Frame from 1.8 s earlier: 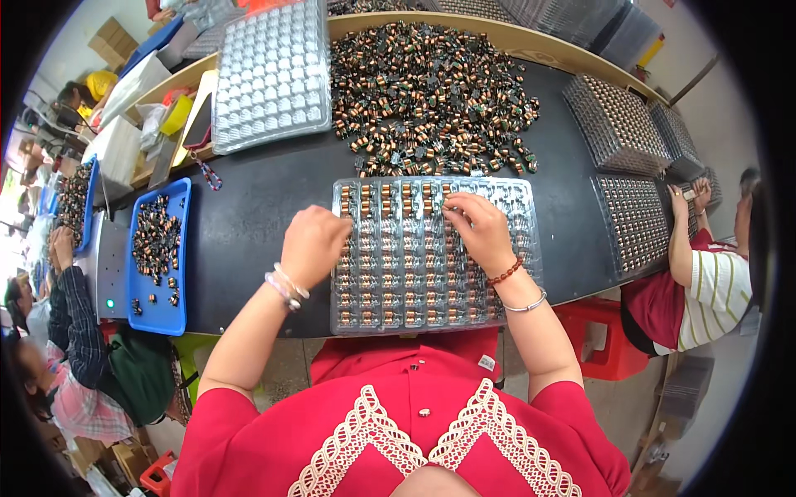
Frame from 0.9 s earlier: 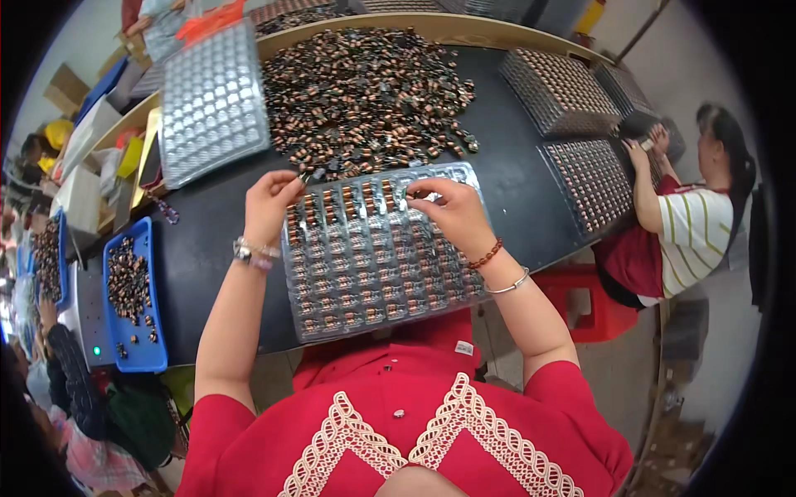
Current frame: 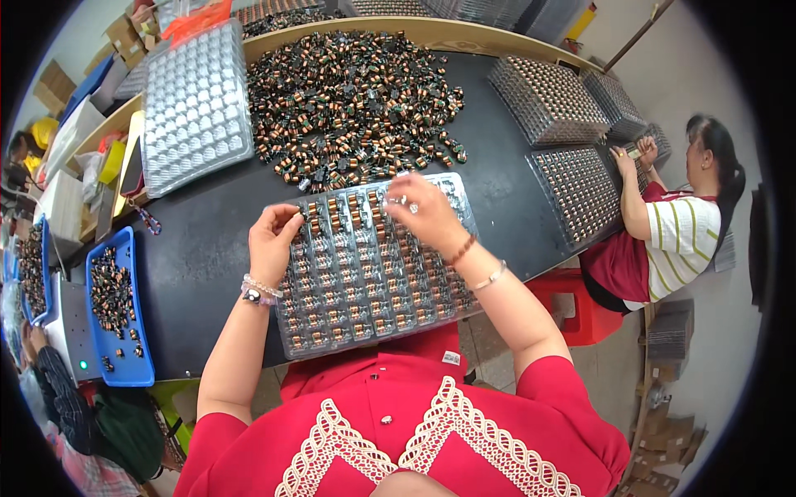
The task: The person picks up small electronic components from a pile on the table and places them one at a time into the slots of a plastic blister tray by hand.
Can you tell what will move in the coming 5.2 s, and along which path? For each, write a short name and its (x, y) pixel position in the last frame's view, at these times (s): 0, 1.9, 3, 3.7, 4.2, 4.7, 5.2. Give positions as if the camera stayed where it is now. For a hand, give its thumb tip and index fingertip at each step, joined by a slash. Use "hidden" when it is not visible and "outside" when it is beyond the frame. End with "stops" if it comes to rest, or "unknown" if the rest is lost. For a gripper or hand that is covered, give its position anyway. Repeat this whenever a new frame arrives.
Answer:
small copper coil component: (405, 204) (375, 231) hidden hidden hidden hidden hidden
small copper coil component: hidden hidden (300, 202) (319, 242) hidden hidden hidden
small copper coil component: hidden hidden hidden hidden hidden (276, 173) (308, 213)
left hand: (298, 218)/(296, 211) (314, 179)/(310, 161) (292, 200)/(295, 194) (320, 245)/(321, 236) (318, 241)/(316, 237) (279, 177)/(277, 165) (313, 214)/(316, 204)
right hand: (387, 208)/(387, 194) (382, 231)/(376, 222) (374, 238)/(373, 225) (368, 201)/(363, 190) (360, 227)/(357, 213) (360, 229)/(355, 219) (358, 217)/(363, 213)

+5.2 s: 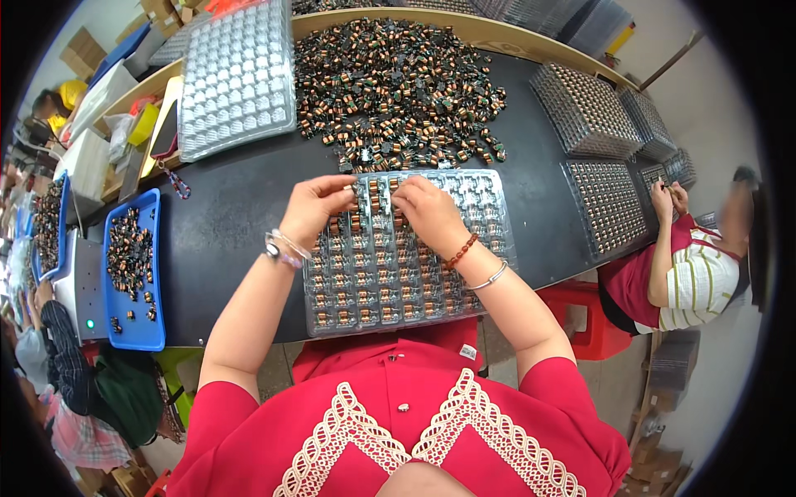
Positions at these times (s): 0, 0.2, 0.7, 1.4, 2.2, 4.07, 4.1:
small copper coil component: (351, 188) (372, 208) (381, 211) stops
small copper coil component: hidden hidden hidden hidden (490, 144) (405, 153) (406, 148)
left hand: (349, 192)/(353, 183) (364, 212)/(367, 203) (358, 187)/(358, 177) (347, 151)/(348, 143) (349, 163)/(350, 158) (338, 172)/(329, 170) (343, 172)/(334, 170)
right hand: (394, 199)/(399, 197) (400, 202)/(401, 197) (401, 215)/(398, 208) (424, 243)/(423, 231) (479, 158)/(489, 140) (412, 147)/(404, 141) (410, 142)/(404, 136)

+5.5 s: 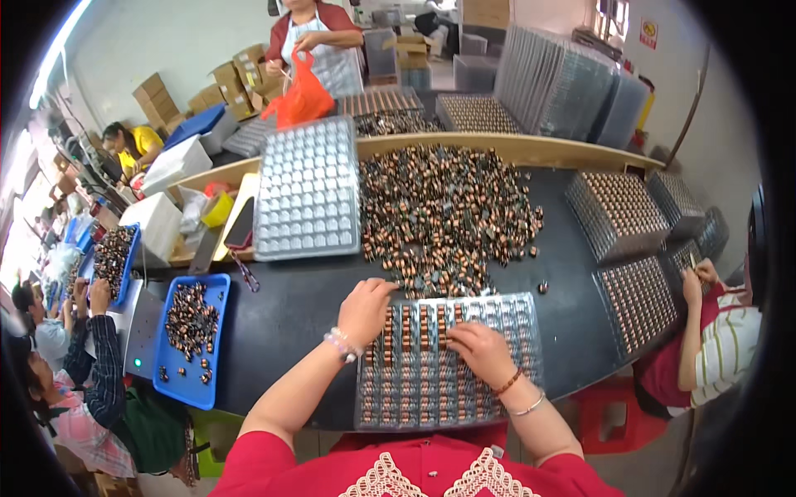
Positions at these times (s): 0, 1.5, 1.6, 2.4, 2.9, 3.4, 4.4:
small copper coil component: (398, 287) (404, 340) (405, 350) hidden hidden hidden hidden
small copper coil component: (542, 287) (542, 287) (542, 287) (542, 287) (542, 280) (473, 323) (460, 344)
small copper coil component: hidden hidden hidden hidden hidden (392, 271) (422, 349)
left hand: (388, 303)/(395, 294) (400, 343)/(401, 335) (405, 350)/(402, 344) (407, 347)/(404, 343) (400, 323)/(401, 315) (391, 277)/(390, 266) (417, 350)/(419, 342)
right hand: (453, 343)/(454, 335) (453, 353)/(453, 349) (450, 356)/(450, 352) (457, 351)/(456, 343) (539, 283)/(545, 280) (471, 326)/(475, 317) (462, 354)/(464, 348)

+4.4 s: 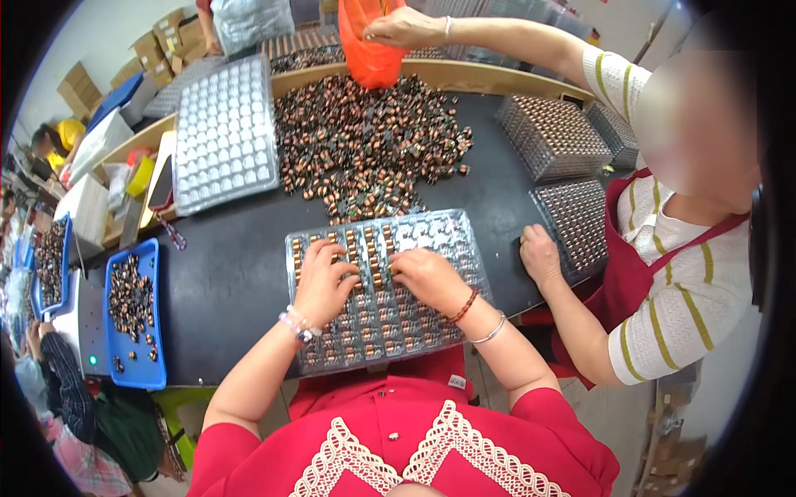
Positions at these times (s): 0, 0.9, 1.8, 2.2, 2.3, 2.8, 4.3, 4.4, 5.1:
small copper coil component: (393, 267) (412, 307) (430, 300) (405, 292) (402, 290) hidden hidden hidden hidden
small copper coil component: hidden hidden hidden hidden hidden (387, 208) (379, 265) (376, 265) (383, 266)
left hand: (351, 280)/(350, 272) (318, 353)/(327, 339) unknown
right hand: (397, 279)/(398, 272) (408, 305)/(409, 295) (412, 296)/(413, 283) (403, 295)/(405, 285) (403, 296)/(405, 287) (387, 219)/(391, 208) (381, 269)/(381, 258) (379, 270)/(379, 260) (388, 266)/(387, 259)

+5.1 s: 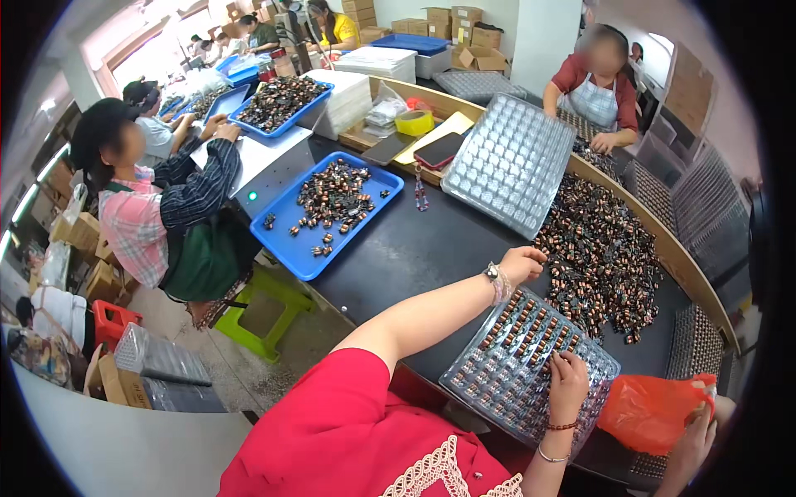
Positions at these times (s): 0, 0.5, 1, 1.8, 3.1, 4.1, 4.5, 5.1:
small copper coil component: (552, 360) (540, 366) (532, 378) (548, 374) hidden hidden hidden hidden
small copper coil component: (545, 262) (497, 307) (498, 349) hidden hidden hidden hidden hidden
small copper coil component: hidden hidden hidden (552, 284) (526, 322) (518, 347) hidden hidden
small copper coil component: hidden hidden hidden hidden (598, 326) (556, 351) (551, 355) (552, 371)
left hand: (542, 269)/(545, 260) (500, 312)/(506, 302) (495, 350)/(500, 345) (547, 289)/(548, 280) (525, 323)/(529, 317) (507, 363)/(508, 357) (542, 296)/(541, 289) (551, 287)/(554, 283)
right hand: (555, 363)/(559, 358) (541, 374)/(546, 366) (532, 384)/(536, 377) (548, 384)/(552, 377) (597, 334)/(597, 329) (555, 357)/(561, 351) (550, 362)/(558, 348) (547, 378)/(555, 368)

